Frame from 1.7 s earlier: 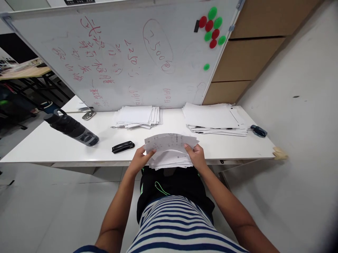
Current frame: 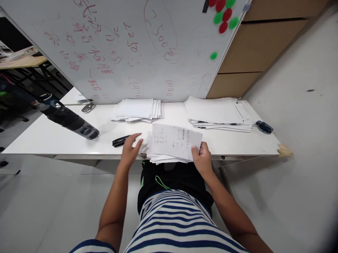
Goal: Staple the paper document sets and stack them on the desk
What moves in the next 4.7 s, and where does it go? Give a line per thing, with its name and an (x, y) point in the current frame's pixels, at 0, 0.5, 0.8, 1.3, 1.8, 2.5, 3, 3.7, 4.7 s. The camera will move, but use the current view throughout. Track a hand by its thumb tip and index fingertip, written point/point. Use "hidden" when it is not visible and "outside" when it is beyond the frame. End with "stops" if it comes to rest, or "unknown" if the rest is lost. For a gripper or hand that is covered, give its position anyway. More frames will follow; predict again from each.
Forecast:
black stapler: (121, 141) (130, 141) (133, 144) (133, 147) (132, 147) (133, 146) (135, 142) stops
paper set with handwritten notes: (176, 142) (175, 146) (163, 148) (153, 151) (153, 151) (152, 151) (164, 149) (167, 147) (171, 141)
left hand: (142, 140)/(141, 133) (134, 143)/(129, 139) (137, 145)/(132, 142) (139, 149)/(136, 143) (143, 130)/(142, 132) (136, 130)/(138, 128) (127, 139)/(131, 144) stops
right hand: (193, 146)/(195, 144) (190, 146)/(191, 144) (178, 147)/(178, 144) (166, 150)/(165, 145) (166, 151)/(166, 144) (165, 153)/(163, 150) (178, 149)/(175, 149) (183, 149)/(180, 148) (199, 137)/(200, 135)

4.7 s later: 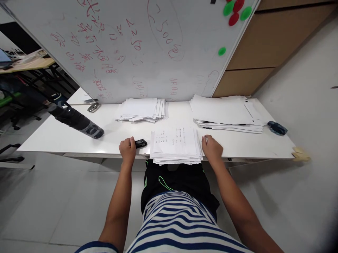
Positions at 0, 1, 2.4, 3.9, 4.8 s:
paper set with a narrow printed table: (139, 108) (140, 104) (146, 99) (187, 125) (181, 141)
left hand: (132, 138)/(134, 143) (148, 112)/(146, 110) (145, 104)/(144, 106) (159, 139)/(160, 133) (142, 142)/(138, 136)
right hand: (204, 138)/(205, 136) (205, 137)/(204, 134) (205, 136)/(204, 135) (201, 136)/(196, 133) (196, 147)/(193, 148)

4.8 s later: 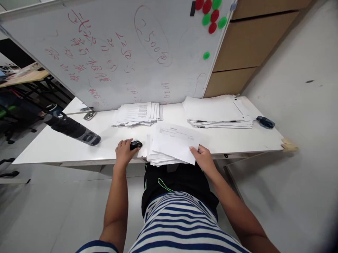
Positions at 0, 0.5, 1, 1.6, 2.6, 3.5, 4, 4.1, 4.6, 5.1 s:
paper set with a narrow printed table: (175, 142) (160, 153) (154, 156) (153, 154) (153, 155) (155, 155) (169, 149) (168, 151) (169, 142) (170, 143)
left hand: (139, 147)/(135, 140) (134, 149)/(130, 146) (135, 153)/(133, 148) (137, 131)/(138, 134) (144, 133)/(142, 134) (126, 138)/(130, 141) stops
right hand: (191, 147)/(188, 148) (174, 156)/(170, 154) (166, 156)/(164, 155) (164, 155)/(162, 148) (164, 153)/(161, 147) (166, 153)/(164, 152) (185, 148)/(187, 153) (185, 149)/(188, 155) (183, 142)/(189, 149) (193, 137)/(198, 129)

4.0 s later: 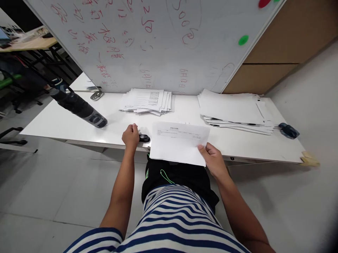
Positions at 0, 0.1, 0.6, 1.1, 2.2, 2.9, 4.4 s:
paper set with a narrow printed table: (179, 143) (178, 145) (180, 136) (181, 140) stops
paper set with four printed grids: (145, 98) (145, 98) (145, 98) (145, 98) (145, 95) (145, 96) (181, 134)
left hand: (133, 125)/(137, 128) (133, 125)/(137, 128) (133, 125)/(137, 128) (133, 125)/(136, 128) (160, 105)/(159, 103) (160, 106)/(157, 106) (144, 118)/(148, 123)
right hand: (199, 145)/(199, 151) (198, 146)/(199, 152) (196, 138)/(200, 146) (206, 134)/(212, 126) (213, 133)/(214, 128) (212, 133)/(213, 128) (209, 158)/(200, 146)

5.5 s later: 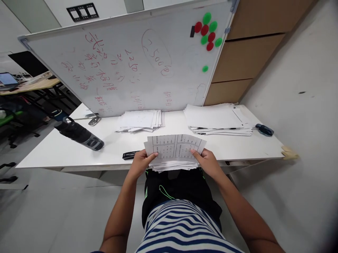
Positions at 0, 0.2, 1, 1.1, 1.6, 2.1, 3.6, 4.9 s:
paper set with four printed grids: (174, 148) (175, 141) (172, 146) (172, 147) (173, 146) (172, 146) (151, 161) (152, 158)
left hand: (156, 155)/(156, 153) (158, 148)/(157, 143) (156, 147)/(154, 143) (155, 148)/(154, 144) (155, 148)/(154, 144) (155, 148)/(155, 147) (128, 144)/(131, 145) (133, 143)/(135, 140)
right hand: (191, 151)/(188, 150) (191, 143)/(189, 140) (186, 150)/(187, 146) (186, 151)/(187, 147) (186, 151)/(186, 146) (185, 151)/(188, 151) (161, 162)/(161, 157) (161, 163)/(161, 168)

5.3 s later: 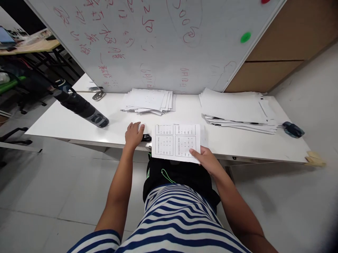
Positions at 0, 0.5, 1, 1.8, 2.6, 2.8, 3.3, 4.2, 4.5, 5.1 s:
paper set with four printed grids: (176, 141) (179, 133) (182, 136) stops
blank white paper set: (146, 99) (146, 99) (146, 99) (146, 99) (148, 98) (148, 97) (187, 94) (192, 131) (191, 130) (189, 130)
left hand: (142, 125)/(142, 123) (143, 126)/(143, 124) (143, 126)/(142, 124) (146, 121)/(144, 118) (155, 108)/(155, 108) (155, 107)/(155, 107) (163, 95)/(160, 100) (168, 130)/(169, 129) (167, 129)/(168, 129) (166, 130)/(166, 129)
right hand: (190, 149)/(186, 146) (194, 140)/(193, 138) (207, 136)/(210, 134) (211, 134)/(211, 131) (212, 134)/(210, 130) (212, 134)/(210, 130) (210, 138)/(209, 129) (210, 135)/(206, 131) (210, 135)/(205, 133) (207, 134)/(203, 137)

